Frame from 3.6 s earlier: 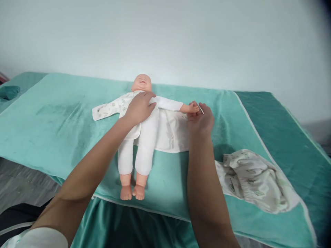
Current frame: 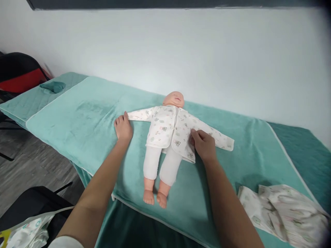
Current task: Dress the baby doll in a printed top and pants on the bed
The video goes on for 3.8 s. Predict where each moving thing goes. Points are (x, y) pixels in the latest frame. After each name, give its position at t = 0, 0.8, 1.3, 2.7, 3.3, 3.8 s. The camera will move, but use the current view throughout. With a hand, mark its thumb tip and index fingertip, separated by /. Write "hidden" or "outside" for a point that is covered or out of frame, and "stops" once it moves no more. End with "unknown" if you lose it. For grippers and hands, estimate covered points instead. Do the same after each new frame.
right hand: (192, 129)/(192, 140) (178, 114)/(180, 119) (178, 106)/(178, 105) (183, 159)/(190, 145) (187, 152)/(184, 154) (188, 130)/(185, 133)

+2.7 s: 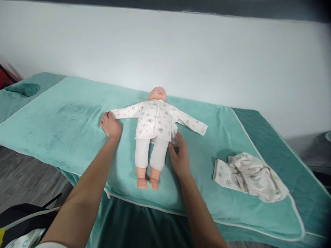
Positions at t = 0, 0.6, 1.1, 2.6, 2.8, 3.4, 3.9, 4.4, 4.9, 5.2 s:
baby doll: (154, 131) (154, 131) (154, 131) (154, 131) (154, 131) (160, 123) stops
printed baby top: (156, 120) (157, 119) (157, 119) (157, 119) (158, 120) (161, 112) stops
printed baby pants: (251, 176) (251, 176) (251, 176) (251, 176) (251, 176) (251, 176) (251, 176) (251, 176) (235, 180) outside
left hand: (113, 120)/(112, 112) (115, 119)/(114, 111) (115, 119)/(115, 112) (115, 120)/(118, 114) (119, 121)/(124, 115) (151, 119)/(148, 109) (148, 115)/(147, 109) (145, 140)/(145, 130) (150, 179)/(159, 169) outside/(190, 200)
right hand: (170, 146)/(175, 133) (173, 139)/(171, 142) (172, 121)/(170, 124) (172, 121)/(172, 123) (172, 121)/(173, 123) (175, 117)/(172, 112) (176, 117)/(173, 113) (204, 163)/(202, 150) (232, 176)/(231, 170) unknown

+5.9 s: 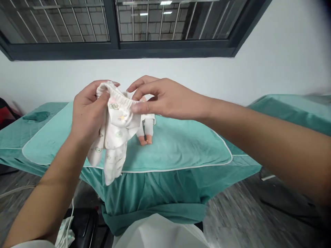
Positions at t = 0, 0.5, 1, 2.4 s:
printed baby pants: (117, 125) (145, 117) (142, 131) (143, 138)
left hand: (115, 91)/(117, 86) (130, 98)/(136, 88) (137, 98)/(136, 100) (141, 124)/(141, 116)
right hand: (128, 111)/(135, 112) (127, 87)/(147, 96) (136, 113)/(151, 115) (144, 125)/(144, 132)

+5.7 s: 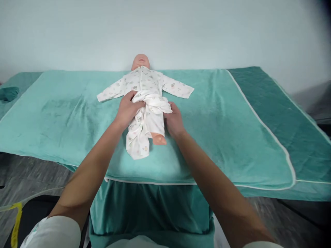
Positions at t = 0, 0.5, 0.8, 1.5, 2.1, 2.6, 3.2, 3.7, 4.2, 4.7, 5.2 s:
printed baby pants: (147, 118) (140, 131) (144, 128) (143, 128) (141, 129) (144, 125) (143, 124) (145, 125) (150, 135) (149, 150) (147, 143)
left hand: (144, 104)/(142, 98) (127, 108)/(131, 112) (143, 126)/(143, 113) (134, 114)/(137, 113) (131, 112)/(128, 113) (135, 115)/(137, 113) (135, 115)/(138, 115) (141, 119)/(139, 120) (138, 131)/(141, 132) (134, 154)/(136, 156) (130, 143)/(131, 146)
right hand: (159, 110)/(160, 107) (132, 121)/(135, 114) (139, 108)/(145, 108) (137, 109)/(138, 109) (134, 122)/(136, 121) (134, 110)/(136, 110) (136, 109)/(138, 106) (134, 113)/(138, 110) (138, 126)/(139, 126) (141, 136)/(146, 134) (141, 131)/(143, 129)

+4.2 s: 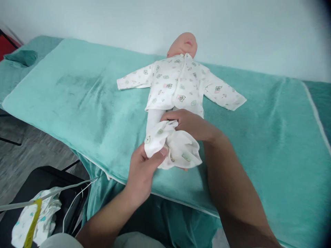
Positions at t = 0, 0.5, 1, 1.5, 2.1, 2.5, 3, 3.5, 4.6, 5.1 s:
printed baby top: (177, 83) (177, 83) (177, 83) (177, 83) (177, 83) (177, 83) (178, 79) (185, 80) stops
printed baby pants: (172, 145) (164, 159) (164, 151) (156, 134) (157, 130) (163, 133) (164, 134) stops
left hand: (167, 146)/(167, 145) (150, 166)/(149, 165) (147, 151)/(145, 153) (145, 110)/(143, 113) (141, 92)/(142, 108) (146, 98)/(141, 111) (154, 107)/(155, 102) (130, 83)/(130, 92) (152, 107)/(149, 109) (151, 108)/(144, 118)
right hand: (162, 133)/(162, 131) (161, 143)/(168, 143) (164, 138)/(166, 136) (157, 134)/(157, 128) (159, 123)/(158, 120) (168, 118)/(169, 114) (175, 108)/(180, 104) (230, 88)/(233, 94) (185, 130)/(189, 128) (190, 114)/(194, 115)

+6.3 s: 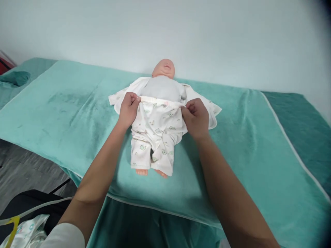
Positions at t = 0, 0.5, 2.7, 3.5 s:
left hand: (140, 100)/(137, 101) (141, 113)/(141, 109) (146, 106)/(144, 109) (150, 110)/(148, 111)
right hand: (179, 108)/(184, 111) (172, 121)/(174, 118) (174, 110)/(171, 112) (169, 118)/(171, 114)

